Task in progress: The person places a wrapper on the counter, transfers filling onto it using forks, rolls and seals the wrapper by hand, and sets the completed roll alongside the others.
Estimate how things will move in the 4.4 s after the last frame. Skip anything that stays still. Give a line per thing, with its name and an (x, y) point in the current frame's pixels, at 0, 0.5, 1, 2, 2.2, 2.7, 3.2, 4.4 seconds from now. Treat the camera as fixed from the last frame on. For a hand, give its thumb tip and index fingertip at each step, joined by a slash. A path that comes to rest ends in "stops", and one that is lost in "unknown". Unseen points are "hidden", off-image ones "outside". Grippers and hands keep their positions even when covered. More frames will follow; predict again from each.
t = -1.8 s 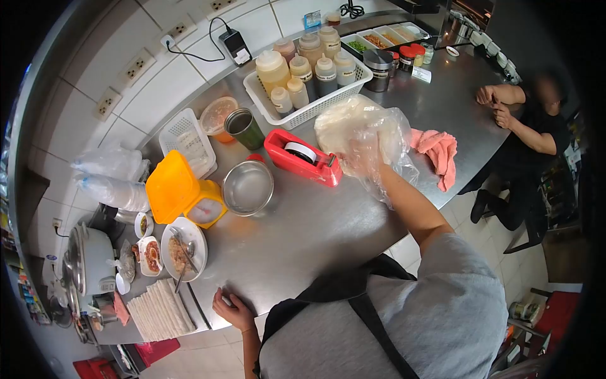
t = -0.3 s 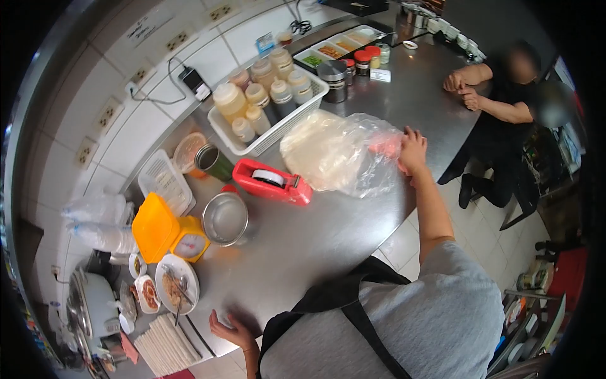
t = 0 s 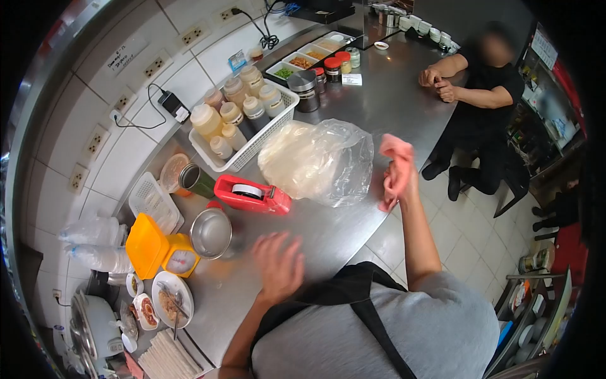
pink cloth: (398, 167) (395, 222) (390, 156) stops
clear plastic bag of wrappers: (317, 162) (317, 162) (312, 158) (312, 161) (317, 160) (322, 162) (328, 163) (236, 227)
round white wrapper: hidden hidden hidden (319, 169) (325, 168) (326, 169) (332, 164) (252, 286)
round white wrapper: hidden hidden hidden hidden hidden hidden (331, 169) (260, 285)
left hand: (299, 257)/(293, 237) (384, 241)/(388, 231) (307, 163)/(313, 154) (307, 182)/(311, 150) (310, 182)/(316, 156) (312, 172)/(309, 166) (316, 162)/(321, 155) (249, 303)/(240, 293)
right hand: (394, 156)/(388, 153) (405, 206)/(387, 202) (349, 161)/(342, 145) (333, 179)/(328, 157) (337, 179)/(337, 166) (342, 178)/(343, 175) (335, 170)/(334, 161) (280, 258)/(278, 260)

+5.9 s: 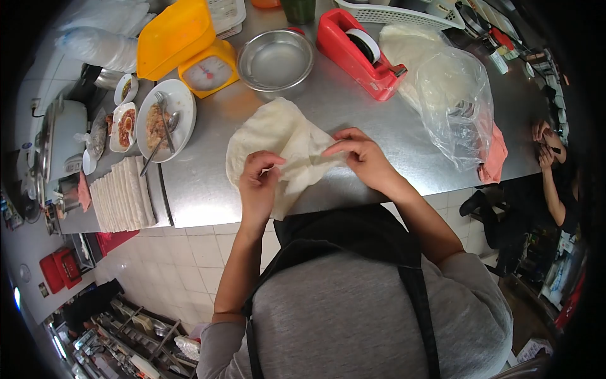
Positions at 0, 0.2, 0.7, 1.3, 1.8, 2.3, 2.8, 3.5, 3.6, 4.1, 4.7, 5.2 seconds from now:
round white wrapper: (270, 152) (262, 159) (238, 188) (207, 213) (261, 157) (253, 164) stops
round white wrapper: (303, 156) (305, 160) (348, 148) (443, 121) stops
metal fork: (166, 124) (166, 124) (166, 124) (166, 124) (166, 124) (166, 124) (163, 123) (177, 122) (174, 128) (171, 136) (190, 133) (358, 161)
metal spoon: (161, 141) (161, 141) (161, 141) (161, 141) (161, 141) (161, 141) (164, 137) (134, 137) (144, 147) (148, 152) (144, 157) (142, 46)
portion of pink minced filling: hidden hidden hidden hidden hidden hidden hidden hidden hidden (155, 145) (156, 137) (159, 27)
left hand: (278, 171)/(283, 158) (285, 175)/(300, 160) (192, 220)/(186, 189) (184, 237)/(145, 191) (229, 189)/(212, 161) (207, 194)/(202, 179) (156, 159)/(151, 154) (126, 169)/(125, 148) (133, 172)/(135, 152) (136, 177)/(139, 160) (126, 170)/(137, 156) (119, 74)/(126, 56)
right hand: (347, 158)/(329, 150) (334, 157)/(309, 143) (416, 147)/(389, 102) (421, 121)/(416, 93) (307, 162)/(298, 126) (319, 173)/(309, 149) (173, 148)/(169, 137) (172, 149)/(169, 146) (173, 157)/(171, 160) (166, 162)/(163, 164) (185, 166)/(181, 163) (339, 187)/(336, 182)

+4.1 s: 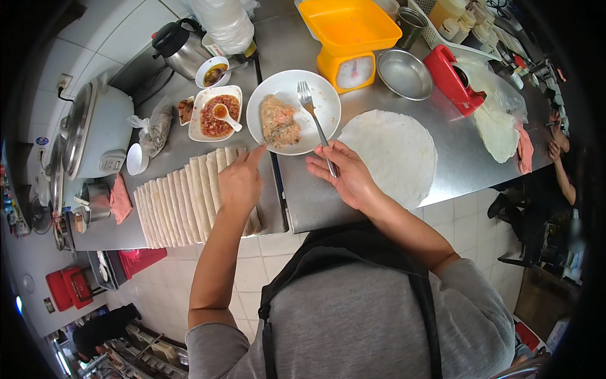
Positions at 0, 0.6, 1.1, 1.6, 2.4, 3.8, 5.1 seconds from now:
metal fork: (316, 123) (354, 121) (468, 158) (463, 149) (441, 156) (436, 147) (458, 147)
metal spoon: (267, 140) (275, 142) (325, 17) (336, 12) (259, 141) (334, 14) (339, 24)
portion of pink minced filling: (283, 133) (302, 120) (354, 9) (352, 27) stops
left hand: (251, 167)/(263, 146) (260, 151)/(270, 138) (318, 27)/(323, 15) (329, 27)/(335, 15) (240, 166)/(254, 149) (321, 25)/(329, 14) (322, 41)/(333, 29)
right hand: (326, 146)/(319, 149) (367, 149)/(356, 147) (460, 177)/(455, 174) (458, 169)/(454, 166) (436, 170)/(426, 173) (436, 178)/(427, 172) (454, 168)/(453, 166)

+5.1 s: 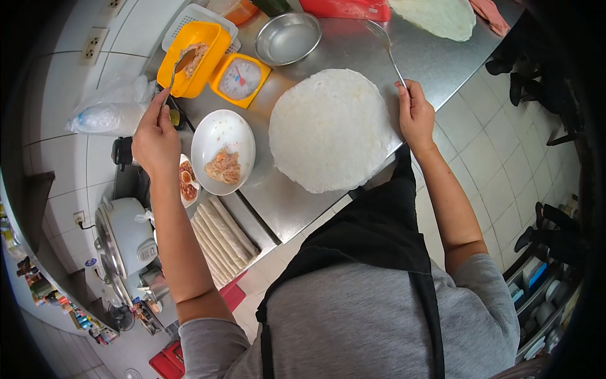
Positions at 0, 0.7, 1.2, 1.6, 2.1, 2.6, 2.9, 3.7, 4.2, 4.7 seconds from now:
metal fork: (392, 60) (391, 58) (389, 59) (373, 50) (209, 26) (183, 11) (318, 77) (364, 107) (374, 140) (381, 121)
metal spoon: (174, 75) (161, 77) (161, 83) (148, 91) (159, 81) (147, 81) (249, 144) (313, 159) (305, 152) (325, 152)
portion of pink minced filling: (194, 59) (194, 59) (194, 59) (194, 59) (194, 59) (161, 53) (276, 117) (334, 134) (335, 137) (340, 134)
left hand: (164, 108)/(164, 91) (153, 110)/(154, 93) (154, 117)/(154, 100) (145, 121)/(143, 105) (154, 99)/(157, 89) (139, 102)/(145, 91) (242, 158)/(236, 142) (312, 193)/(312, 177) (305, 184)/(302, 170) (324, 185)/(324, 166)
right hand: (399, 87)/(399, 85) (398, 87)/(399, 85) (398, 87)/(398, 84) (389, 74)/(387, 73) (241, 0)/(224, 8) outside (366, 57)/(342, 56) (416, 113)/(384, 105) (419, 128)/(390, 125) (428, 123)/(400, 115)

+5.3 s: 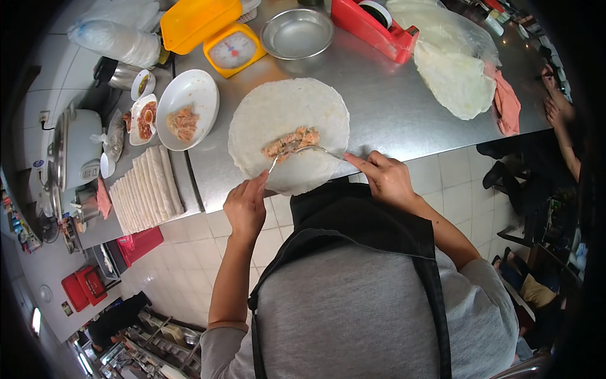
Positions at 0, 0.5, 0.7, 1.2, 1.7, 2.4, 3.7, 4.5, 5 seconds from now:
metal fork: (327, 152) (339, 153) (334, 154) (352, 151) (327, 158) (312, 165) (314, 168) (308, 170) (292, 167)
metal spoon: (276, 160) (286, 153) (274, 151) (305, 146) (258, 169) (261, 172) (251, 171) (248, 155) (246, 167)
portion of pink minced filling: (292, 142) (294, 141) (294, 143) (304, 145) (298, 145) (291, 146) stops
left hand: (260, 183)/(264, 173) (268, 176)/(273, 164) (262, 171)/(268, 159) (282, 172)/(288, 160) (241, 193)/(246, 182) (241, 194)/(247, 183) (237, 194)/(242, 183) (237, 182)/(240, 170) (233, 192)/(236, 182)
right hand: (372, 174)/(349, 155) (376, 174)/(359, 157) (373, 172)/(357, 158) (385, 170)/(373, 155) (367, 179)/(343, 163) (344, 182)/(328, 169) (349, 187)/(330, 172) (344, 187)/(322, 172) (330, 185)/(306, 171)

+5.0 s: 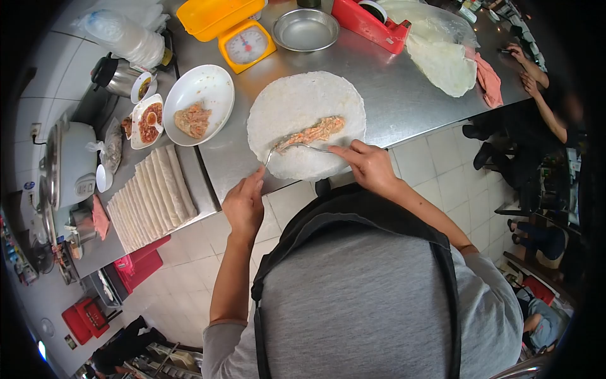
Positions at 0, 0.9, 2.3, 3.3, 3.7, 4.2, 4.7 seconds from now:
metal fork: (316, 149) (322, 152) (361, 135) (376, 136) stops
metal spoon: (270, 153) (264, 159) (322, 135) (333, 135) (337, 136) (326, 122) (327, 138)
portion of pink minced filling: (311, 133) (306, 135) (311, 135) (318, 134) (321, 133) stops
left hand: (258, 181)/(260, 169) (249, 186)/(253, 173) (304, 158)/(311, 144) (314, 159)/(321, 146) (316, 158)/(325, 145) (312, 151)/(320, 135) (306, 158)/(316, 146)
right hand: (354, 163)/(332, 150) (358, 165)/(340, 152) (394, 154)/(383, 142) (403, 158)/(394, 145) (405, 160)/(397, 147) (406, 156)/(396, 141) (407, 162)/(398, 148)

